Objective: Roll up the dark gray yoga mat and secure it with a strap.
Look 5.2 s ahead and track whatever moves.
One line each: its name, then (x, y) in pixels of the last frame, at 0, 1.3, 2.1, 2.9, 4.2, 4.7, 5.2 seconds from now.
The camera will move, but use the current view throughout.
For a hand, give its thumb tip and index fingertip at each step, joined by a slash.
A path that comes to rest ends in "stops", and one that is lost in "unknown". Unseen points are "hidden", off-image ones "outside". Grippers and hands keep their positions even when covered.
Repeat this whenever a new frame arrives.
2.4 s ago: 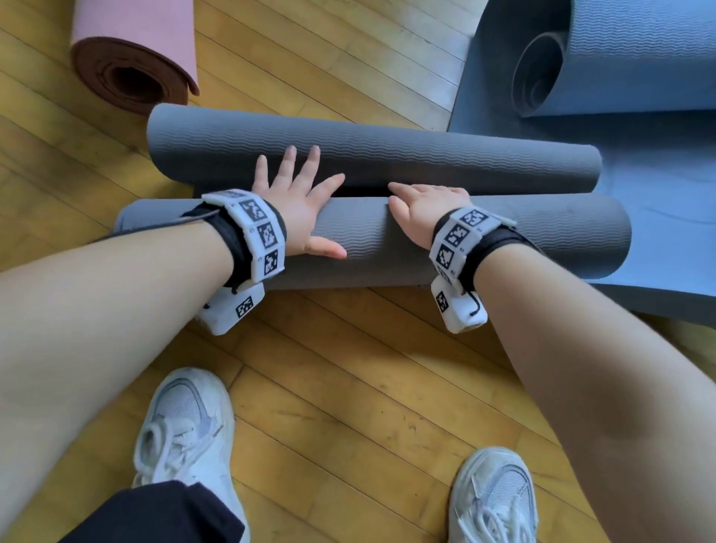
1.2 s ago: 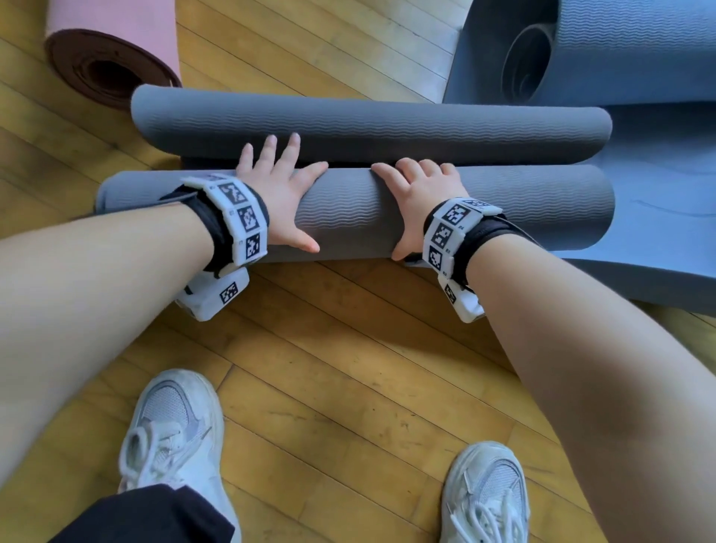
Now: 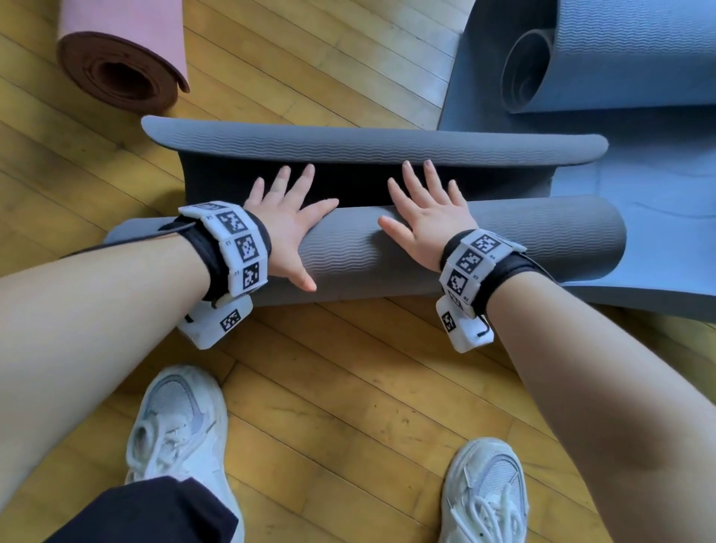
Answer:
dark gray yoga mat: (367, 233) (363, 209) (365, 231) (362, 178) (476, 261) (482, 264) (469, 280)
left hand: (313, 285)/(334, 192) (317, 255)/(307, 167) (307, 273)/(315, 192) (308, 228)/(312, 132) (479, 300)/(518, 224) (491, 298)/(525, 244) (486, 330)/(531, 276)
right hand: (381, 218)/(389, 179) (404, 261)/(400, 169) (413, 263)/(411, 191) (415, 226)/(407, 130) (649, 458)/(666, 398) outside outside

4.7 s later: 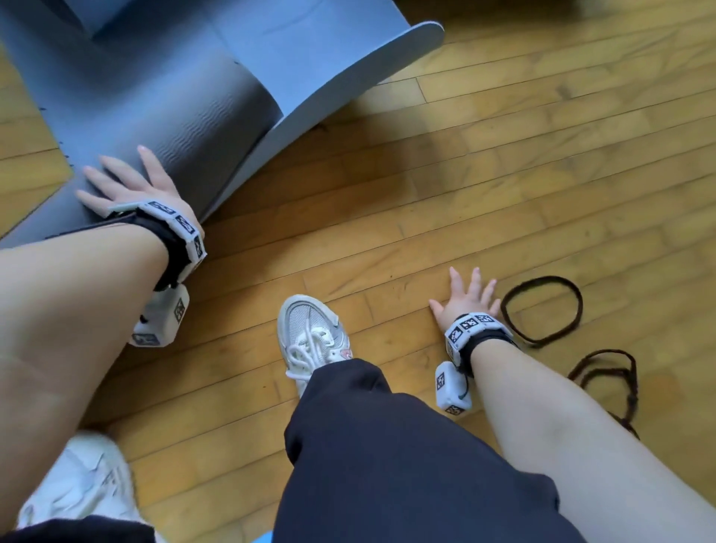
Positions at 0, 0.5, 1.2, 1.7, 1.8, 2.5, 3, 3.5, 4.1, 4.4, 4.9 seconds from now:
dark gray yoga mat: (129, 196) (115, 219) (122, 221) (148, 208) (147, 207) outside hidden hidden hidden hidden hidden
black elastic strap: (541, 310) (534, 307) (447, 268) (328, 191) (327, 196) (141, 71) hidden hidden hidden hidden hidden
left hand: (179, 212)/(141, 150) (191, 239)/(166, 172) (194, 234)/(155, 164) (190, 234)/(130, 140) (191, 235)/(131, 146) outside unknown
right hand: (432, 301)/(452, 268) (456, 295)/(478, 277) (408, 283)/(411, 267) (306, 197)/(302, 188) (296, 205)/(292, 196) (80, 19)/outside unknown

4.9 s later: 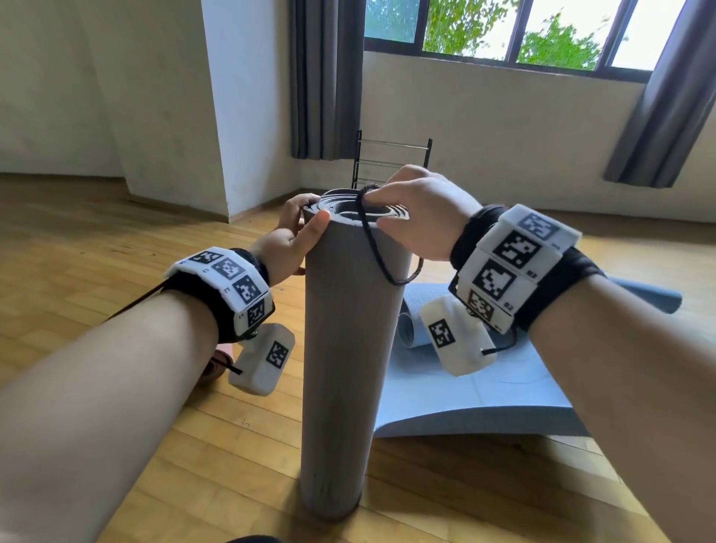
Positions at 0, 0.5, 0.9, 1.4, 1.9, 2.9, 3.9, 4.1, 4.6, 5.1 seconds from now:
dark gray yoga mat: (348, 358) (353, 353) (353, 355) (354, 347) (356, 348) (350, 348) (359, 344) stops
black elastic strap: (386, 237) (379, 239) (370, 239) (380, 236) (370, 247) (359, 264) (370, 280) (364, 288) (355, 311) (355, 326)
left hand: (323, 211)/(320, 199) (359, 262)/(341, 202) (366, 265)/(344, 203) (363, 245)/(349, 195) (326, 250)/(336, 199) (310, 241)/(324, 215) (367, 262)/(321, 219) (361, 308)/(323, 252) (348, 302)/(316, 260) (349, 332)/(316, 275)
right hand: (376, 214)/(353, 205) (338, 245)/(353, 208) (343, 207)/(357, 214) (423, 216)/(395, 208) (425, 216)/(426, 213) (412, 247)/(396, 243) (395, 245)/(415, 227) (379, 293)/(413, 256) (374, 307)/(393, 262) (367, 316)/(394, 267)

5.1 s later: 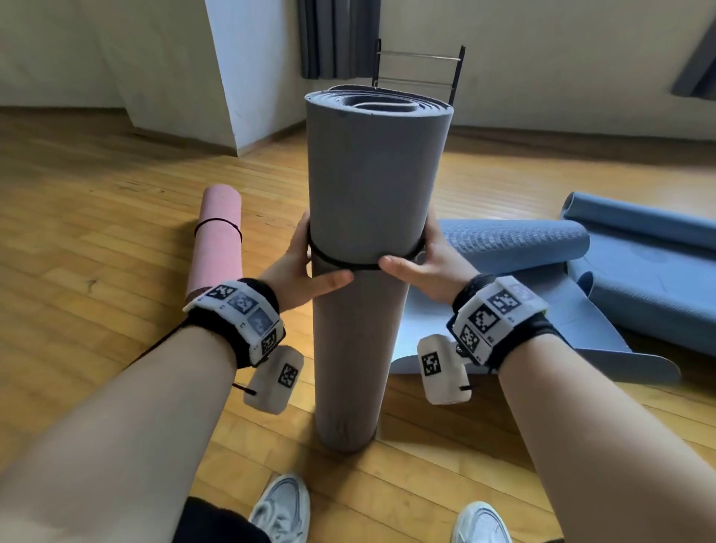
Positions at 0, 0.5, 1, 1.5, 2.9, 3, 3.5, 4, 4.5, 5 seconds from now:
dark gray yoga mat: (361, 286) (361, 285) (360, 285) (361, 287) (354, 283) (353, 282) (354, 276) (338, 261) (324, 253) (316, 277)
black elastic strap: (362, 265) (362, 289) (360, 304) (360, 314) (351, 342) (351, 342) (353, 352) (295, 243) stops
left hand: (354, 273)/(317, 207) (354, 294)/(322, 231) (354, 301)/(323, 230) (355, 314)/(326, 241) (333, 339)/(305, 253) (340, 341)/(313, 261) (335, 353)/(312, 273) (339, 333)/(314, 310) (316, 294)/(302, 287) (330, 356)/(299, 344)
right hand: (375, 253)/(411, 195) (372, 281)/(400, 226) (372, 299)/(397, 237) (369, 314)/(401, 243) (373, 321)/(394, 244) (377, 331)/(391, 264) (382, 346)/(391, 278) (361, 337)/(371, 302) (337, 330)/(364, 289) (344, 370)/(357, 340)

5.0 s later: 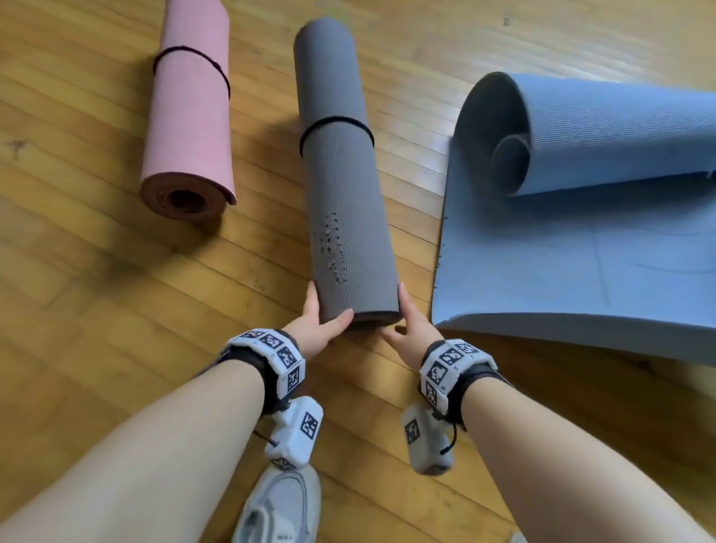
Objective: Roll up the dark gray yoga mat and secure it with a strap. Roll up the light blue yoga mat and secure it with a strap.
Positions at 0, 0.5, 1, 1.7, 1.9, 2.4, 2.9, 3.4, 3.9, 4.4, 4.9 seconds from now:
dark gray yoga mat: (343, 174) (297, 156) (293, 157) (373, 197) stops
light blue yoga mat: (582, 202) (582, 202) (582, 202) (563, 203) (563, 207) (518, 232) (513, 245) (508, 249) (506, 250) (507, 251) (501, 270)
left hand: (359, 308)/(312, 276) (255, 232)/(227, 231) (306, 261)/(277, 216) (514, 334)/(524, 315) (500, 328)/(509, 324) (419, 386)/(427, 383) (487, 453)/(513, 402) (455, 450)/(502, 406) (463, 410)/(498, 388) (454, 408)/(484, 387) (453, 440)/(470, 417)
right hand: (378, 325)/(400, 278) (315, 271)/(322, 221) (433, 302)/(428, 265) (665, 411)/(677, 346) (688, 404)/outside (641, 444)/(626, 430) (601, 466)/(593, 466) (605, 453)/(599, 434) (582, 451)/(564, 411) (585, 443)/(560, 416) (586, 469)/(565, 451)

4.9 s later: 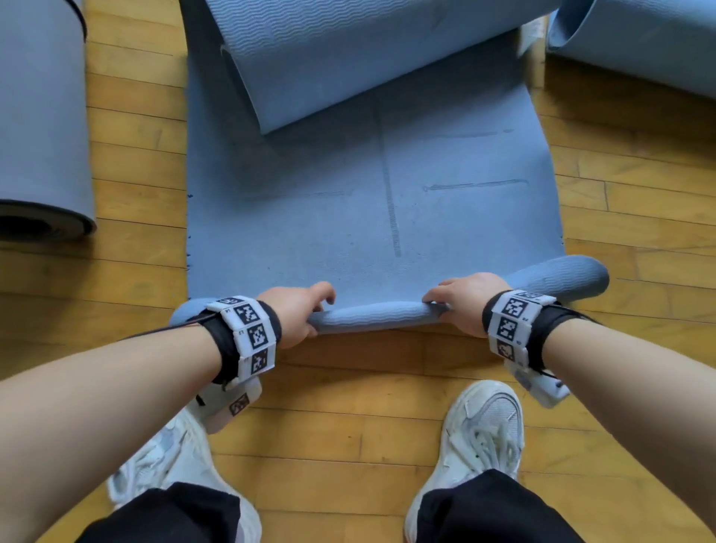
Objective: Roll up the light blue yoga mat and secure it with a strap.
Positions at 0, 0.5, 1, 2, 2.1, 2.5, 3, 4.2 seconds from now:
left hand: (314, 327)/(330, 300) (315, 306)/(325, 285) (310, 287)/(308, 283) (306, 281)/(306, 264) (309, 283)/(309, 258) (303, 277)/(305, 249) (291, 282)/(305, 232) (306, 297)/(335, 262)
right hand: (437, 305)/(422, 296) (430, 290)/(420, 280) (424, 298)/(428, 274) (433, 263)/(419, 254) (433, 262)/(419, 243) (428, 279)/(420, 241) (422, 265)/(417, 223) (445, 283)/(438, 262)

